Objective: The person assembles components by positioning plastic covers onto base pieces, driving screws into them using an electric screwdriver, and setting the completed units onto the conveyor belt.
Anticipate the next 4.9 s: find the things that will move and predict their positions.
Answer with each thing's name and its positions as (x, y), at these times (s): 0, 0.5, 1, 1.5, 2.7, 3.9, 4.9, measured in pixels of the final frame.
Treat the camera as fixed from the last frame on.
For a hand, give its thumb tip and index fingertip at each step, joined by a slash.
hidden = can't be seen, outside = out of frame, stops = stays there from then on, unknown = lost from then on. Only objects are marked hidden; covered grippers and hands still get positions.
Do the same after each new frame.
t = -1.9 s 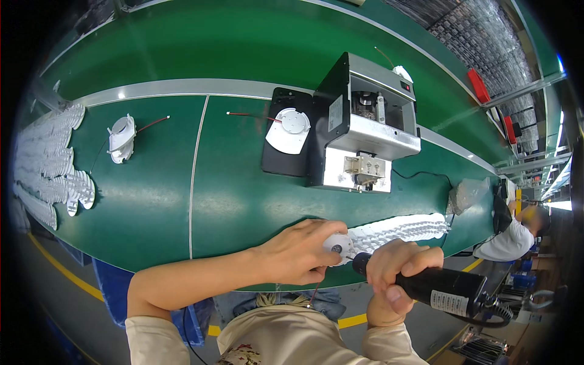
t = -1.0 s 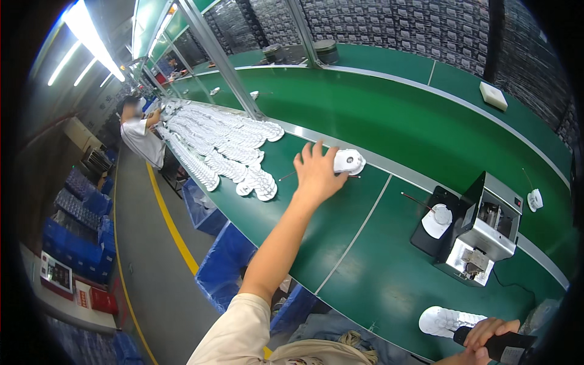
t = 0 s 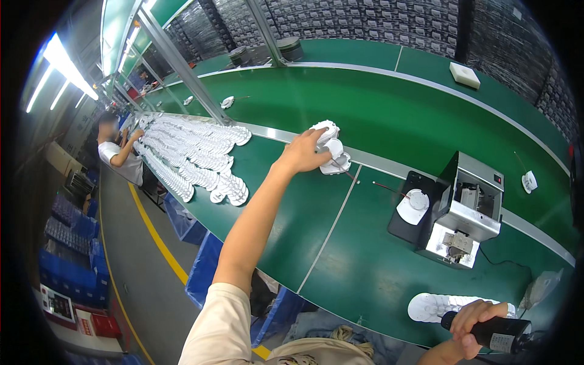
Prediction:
black electric screwdriver: (488, 331) (487, 330) (488, 331) (488, 323) (489, 331) (504, 327) (523, 241)
white plastic base with red wire: (325, 132) (339, 124) stops
white plastic base with red wire: (334, 149) (334, 149) (298, 177) (294, 179) (350, 242) (425, 304) (422, 301)
left hand: (331, 157)/(327, 128) (346, 161)/(345, 141) (302, 190)/(305, 164) (302, 194)/(308, 163) (344, 243)/(344, 226) (403, 323)/(419, 318) (406, 318)/(412, 315)
right hand: (465, 337)/(488, 314) (462, 335)/(486, 313) (461, 339)/(485, 313) (468, 328)/(488, 302) (459, 335)/(482, 312) (471, 333)/(497, 310) (498, 236)/(517, 209)

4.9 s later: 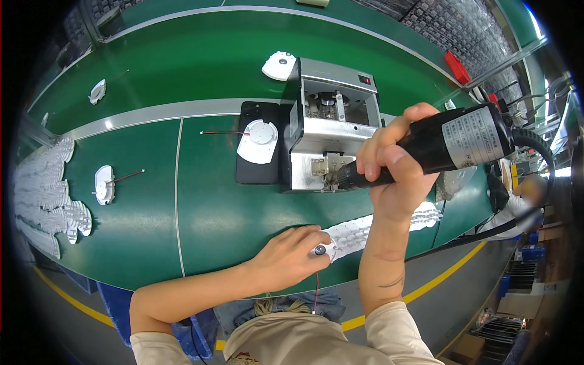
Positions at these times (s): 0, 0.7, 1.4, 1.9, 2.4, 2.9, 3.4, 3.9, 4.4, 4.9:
black electric screwdriver: (433, 146) (415, 244) (411, 236) (417, 138) (413, 258) (405, 270) (402, 278) (450, 238) (439, 228) (438, 237)
white plastic base with red wire: (320, 248) (319, 249) (319, 248) (318, 248) (319, 248) (318, 248) (319, 249) (160, 146) (150, 60) (150, 60)
white plastic base with red wire: (98, 91) (98, 91) (98, 91) (98, 91) (98, 91) (98, 91) (98, 91) (98, 91) (182, 55) (151, 241)
left hand: (314, 264)/(319, 260) (315, 266)/(323, 260) (314, 266)/(324, 260) (311, 266)/(320, 259) (316, 265)/(323, 259) (315, 266)/(323, 259) (311, 273)/(323, 259) (159, 161)/(156, 138) (199, 71)/(191, 63) (162, 236)/(163, 183)
right hand: (391, 147)/(410, 107) (382, 257)/(409, 217) (378, 255)/(405, 211) (380, 145)/(398, 103) (382, 268)/(407, 235) (375, 276)/(399, 247) (360, 290)/(381, 266) (419, 249)/(439, 217) (407, 240)/(424, 211) (405, 248)/(424, 217)

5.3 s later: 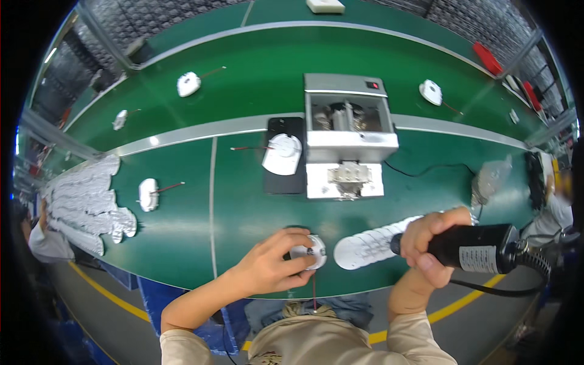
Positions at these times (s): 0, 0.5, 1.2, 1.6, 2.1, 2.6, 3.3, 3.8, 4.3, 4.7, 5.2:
black electric screwdriver: (458, 247) (462, 252) (463, 230) (437, 159) (410, 249) (395, 249) (421, 174) (400, 269) (411, 265) (454, 254) (448, 246)
white plastic base with red wire: (308, 252) (352, 253) (351, 254) (330, 249) (336, 251) (335, 250) (335, 250) (338, 250) (335, 248) (195, 151) (287, 81)
white plastic base with red wire: (120, 120) (120, 120) (120, 120) (120, 120) (120, 120) (120, 120) (120, 120) (120, 120) (120, 120) (120, 120) (201, 92)
left hand: (306, 269)/(314, 259) (348, 274)/(357, 265) (349, 271)/(352, 265) (328, 267)/(332, 262) (329, 269)/(336, 263) (330, 268)/(337, 263) (332, 266)/(336, 262) (332, 267)/(337, 262) (323, 269)/(338, 256) (213, 168)/(207, 145) (204, 103)/(197, 87)
right hand: (419, 259)/(442, 221) (419, 263)/(441, 228) (432, 240)/(463, 183) (397, 161)/(416, 107) (377, 260)/(411, 220) (351, 256)/(377, 226) (384, 185)/(403, 141) (362, 274)/(389, 245) (383, 286)/(408, 245) (419, 266)/(444, 232) (410, 258)/(432, 228)

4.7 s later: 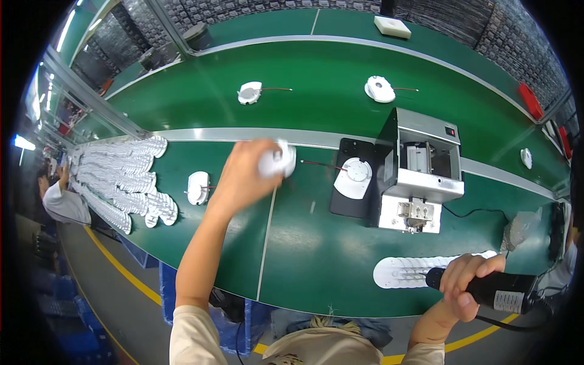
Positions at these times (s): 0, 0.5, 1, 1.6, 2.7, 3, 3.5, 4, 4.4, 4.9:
black electric screwdriver: (488, 288) (484, 282) (480, 288) (482, 285) (502, 225) (490, 197) (454, 276) (442, 279) (486, 211) (458, 294)
white plastic base with red wire: (276, 160) (451, 116) stops
white plastic base with red wire: (249, 92) (262, 91) (261, 228) (391, 271) (380, 271) (377, 273) (377, 275) (377, 274) (379, 274) (383, 274)
left hand: (276, 174)/(275, 151) (264, 104)/(259, 86) (250, 234)/(274, 190) (373, 286)/(389, 281) (370, 287)/(378, 282) stops
right hand: (460, 296)/(484, 269) (453, 288)/(474, 264) (444, 295)/(464, 265) (450, 292)/(469, 262) (478, 228)/(499, 176) (458, 200)/(475, 164) (427, 286)/(455, 255) (407, 284)/(429, 257) (469, 210)/(489, 168) (430, 301)/(460, 272)

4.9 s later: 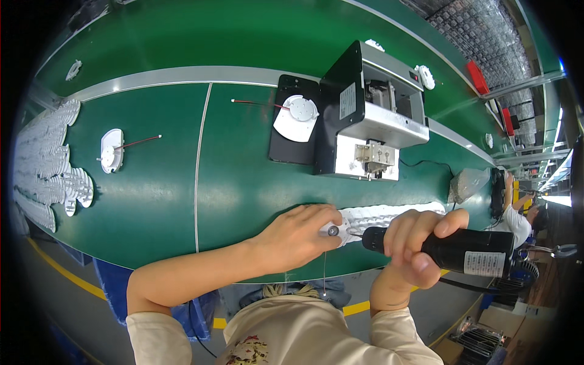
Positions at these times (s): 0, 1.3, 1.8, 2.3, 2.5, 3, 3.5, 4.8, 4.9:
black electric screwdriver: (447, 249) (462, 238) (468, 232) (456, 215) (454, 216) (461, 163) (473, 176) (490, 169) (486, 157)
white plastic base with red wire: (333, 230) (186, 62) (310, 26) stops
white plastic base with red wire: (74, 69) (74, 69) (74, 69) (93, 57) (102, 52) (122, 42) (287, 221) (337, 229) (336, 229)
left hand: (324, 247)/(333, 242) (188, 96)/(179, 61) (115, 67)/(103, 55) (118, 57)/(111, 41) (116, 59)/(103, 44) (126, 55)/(116, 22) (258, 222)/(269, 196) (331, 246)/(338, 240) (328, 245)/(336, 240)
right hand: (417, 259)/(445, 226) (433, 248)/(455, 219) (446, 233)/(466, 205) (430, 197)/(468, 185) (423, 201)/(465, 183) (446, 175)/(465, 151) (448, 176)/(461, 156) (480, 170)/(486, 118) (467, 149)/(479, 109)

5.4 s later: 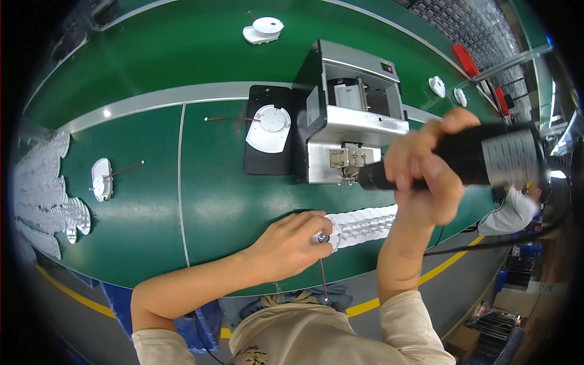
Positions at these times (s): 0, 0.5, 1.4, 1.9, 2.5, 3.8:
black electric screwdriver: (456, 160) (424, 234) (455, 146) (435, 255) (416, 285) (454, 257)
white plastic base with red wire: (324, 236) (324, 237) (326, 235) (326, 236) (327, 237) (188, 51)
left hand: (318, 253)/(322, 249) (319, 254)/(324, 249) (320, 252)/(324, 248) (317, 255)/(326, 248) (314, 260)/(327, 250) (117, 185)/(112, 168)
right hand: (434, 159)/(446, 109) (395, 244)/(422, 203) (441, 145)/(452, 95) (409, 273)/(438, 233) (368, 296)/(399, 271) (424, 272)/(442, 238)

